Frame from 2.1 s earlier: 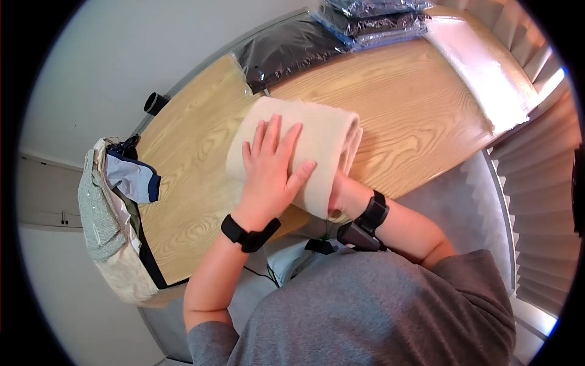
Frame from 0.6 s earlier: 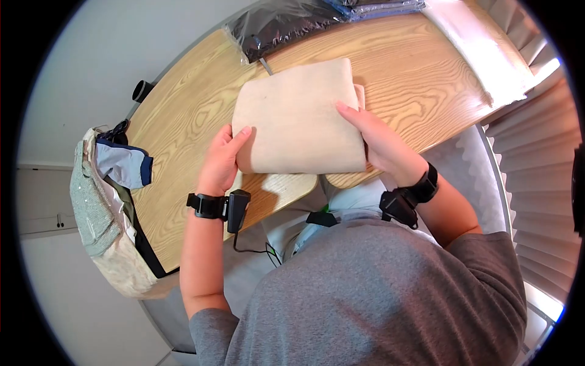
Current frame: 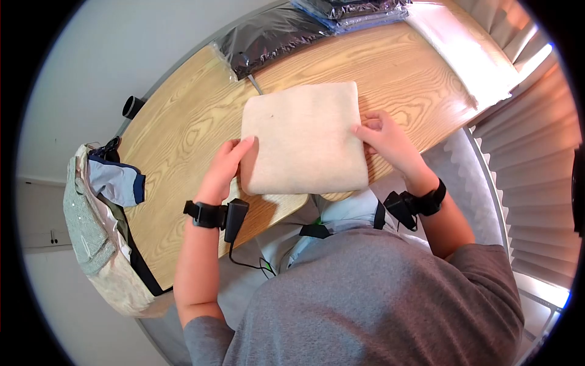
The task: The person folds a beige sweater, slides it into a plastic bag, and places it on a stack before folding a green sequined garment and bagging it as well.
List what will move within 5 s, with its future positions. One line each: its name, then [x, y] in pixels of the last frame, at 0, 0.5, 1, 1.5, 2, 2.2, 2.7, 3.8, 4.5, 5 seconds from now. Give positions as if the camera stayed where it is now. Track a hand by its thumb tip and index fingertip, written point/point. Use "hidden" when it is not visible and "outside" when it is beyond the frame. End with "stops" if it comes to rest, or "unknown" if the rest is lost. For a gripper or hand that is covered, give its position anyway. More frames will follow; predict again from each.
beige sweater: [303, 139] [272, 72] [285, 132] [286, 129] [287, 119] [287, 119] [287, 119] [287, 119] [293, 126] [318, 114]
clear plastic bag: hidden hidden hidden hidden hidden [465, 43] [464, 43] [226, 167] [191, 192] [191, 192]
left hand: [249, 138]/[249, 140] [212, 123]/[211, 103] [260, 203]/[265, 161] [295, 198]/[301, 159] [293, 183]/[305, 151] [292, 175]/[297, 135] unknown
right hand: [351, 126]/[359, 121] [340, 87]/[329, 61] [349, 151]/[325, 131] [336, 169]/[315, 150] [439, 59]/[442, 48] [453, 57]/[458, 55] [459, 46]/[457, 50] [218, 204]/[211, 183] [332, 111]/[327, 106] [399, 100]/[371, 102]

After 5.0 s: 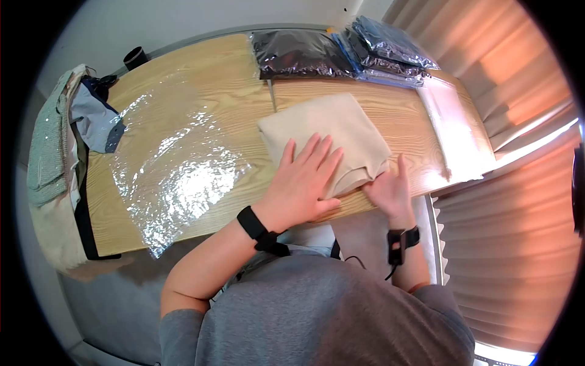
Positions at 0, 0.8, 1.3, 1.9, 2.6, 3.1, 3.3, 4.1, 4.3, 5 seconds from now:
beige sweater: [326, 139] [320, 149] [340, 140] [255, 209] [219, 164] [198, 158] [182, 152] [146, 135] [146, 135] [183, 139]
clear plastic bag: [175, 160] [175, 160] [170, 158] [179, 130] [169, 140] [172, 143] [170, 149] [168, 168] [168, 168] [208, 173]
left hand: [335, 200]/[342, 148] [305, 228]/[313, 179] [175, 242]/[168, 213] [191, 194]/[181, 159] [191, 210]/[190, 172] [256, 208]/[227, 190] [255, 219]/[225, 195] [216, 284]/[214, 272] [128, 210]/[133, 208] [162, 197]/[162, 195]
right hand: [394, 153]/[369, 147] [352, 154]/[344, 146] [391, 147]/[376, 137] [300, 175]/[287, 170] [253, 164]/[246, 156] [225, 156]/[219, 153] [208, 151]/[202, 150] [190, 212]/[185, 202] [219, 145]/[225, 144] [255, 144]/[262, 149]

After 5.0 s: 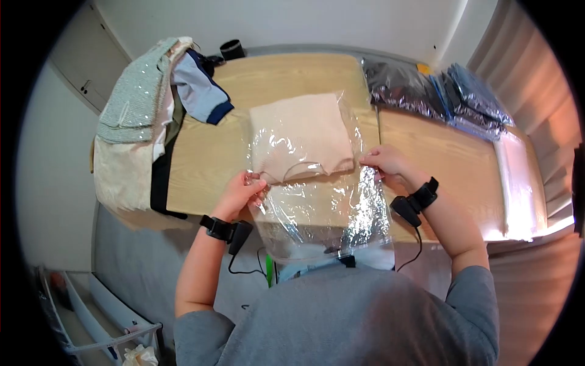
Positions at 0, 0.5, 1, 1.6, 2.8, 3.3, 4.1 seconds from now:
beige sweater: [302, 135] [301, 144] [302, 155] [302, 167] [285, 161] [281, 158] [288, 160]
clear plastic bag: [313, 172] [308, 175] [303, 156] [305, 167] [291, 161] stops
left hand: [263, 179]/[261, 178] [261, 211]/[269, 199] [244, 190]/[253, 196] [241, 185]/[250, 204] [286, 176]/[279, 142] [289, 183]/[278, 143] unknown
right hand: [359, 159]/[365, 165] [378, 188]/[351, 176] [371, 179]/[363, 180] [372, 161]/[368, 178] [290, 175]/[283, 150] [292, 175]/[284, 151] [309, 176]/[305, 152]

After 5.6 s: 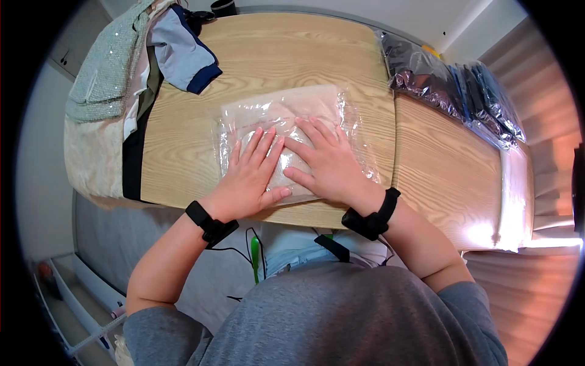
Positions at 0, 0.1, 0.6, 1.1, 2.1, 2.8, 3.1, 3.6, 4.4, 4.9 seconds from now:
beige sweater: [288, 142] [288, 145] [290, 159] [298, 175] [317, 175] [317, 177] [313, 169] [313, 168] [318, 178] [352, 171]
clear plastic bag: [291, 142] [290, 145] [290, 158] [301, 174] [317, 174] [316, 176] [314, 169] [314, 168] [318, 177] [351, 171]
left hand: [287, 189]/[279, 139] [287, 188]/[279, 138] [250, 213]/[250, 182] [211, 185]/[215, 161] [250, 164]/[238, 178] [312, 207]/[307, 146] unknown
right hand: [289, 169]/[288, 136] [291, 173]/[288, 135] [361, 196]/[352, 170] [374, 190]/[382, 152] [368, 142]/[371, 158] [318, 198]/[311, 155] [317, 198]/[311, 156] [317, 197]/[311, 156] [372, 170]/[378, 159] [396, 159]/[395, 152]

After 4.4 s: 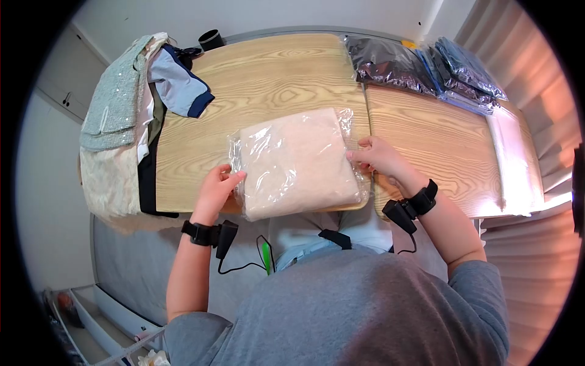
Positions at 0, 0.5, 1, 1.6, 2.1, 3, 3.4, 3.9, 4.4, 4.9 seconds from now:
beige sweater: [298, 165] [320, 153] [363, 134] [388, 122] [494, 49] [478, 63] stops
clear plastic bag: [298, 165] [320, 153] [361, 135] [385, 124] [492, 48] [477, 63] stops
green sequined top: [113, 101] [113, 101] [113, 101] [113, 101] [113, 101] [113, 101] [113, 101] [112, 100] [111, 90] [230, 123]
left hand: [241, 170]/[234, 166] [272, 159]/[266, 155] [325, 141]/[328, 137] [324, 141]/[338, 138] [316, 160]/[319, 159] [308, 158]/[315, 159] [200, 114]/[197, 109] [122, 127]/[122, 127] [118, 90]/[123, 93] [292, 131]/[303, 137]
right hand: [346, 152]/[356, 144] [367, 138]/[368, 134] [417, 159]/[382, 165] [426, 129]/[414, 120] [513, 59]/[505, 54] [461, 82]/[469, 92] [336, 102]/[346, 120] [324, 110]/[335, 127] [318, 115]/[329, 129] [325, 111]/[301, 125]

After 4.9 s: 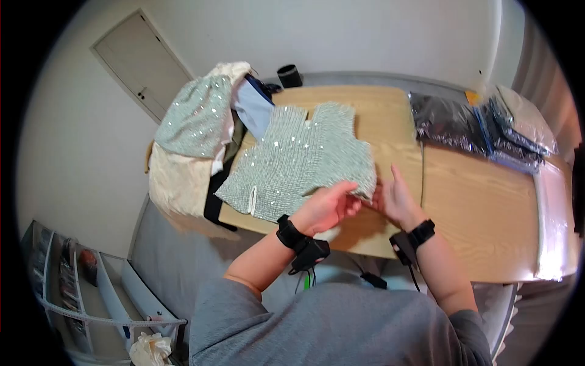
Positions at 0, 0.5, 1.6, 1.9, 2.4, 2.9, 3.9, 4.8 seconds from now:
green sequined top: [302, 163] [329, 179] [366, 201] [366, 200] [360, 208] stops
left hand: [352, 182]/[360, 188] [273, 204]/[278, 201] [319, 232]/[323, 213] [342, 249]/[351, 227] [302, 242]/[306, 227] [301, 258]/[304, 251] [303, 256]/[319, 248] [306, 234]/[326, 229]
right hand: [384, 167]/[361, 176] [397, 175]/[386, 175] [402, 245]/[406, 215] [385, 256]/[386, 227] [390, 274]/[384, 246] [412, 266]/[403, 247] [416, 268]/[405, 247] [408, 260]/[388, 249]

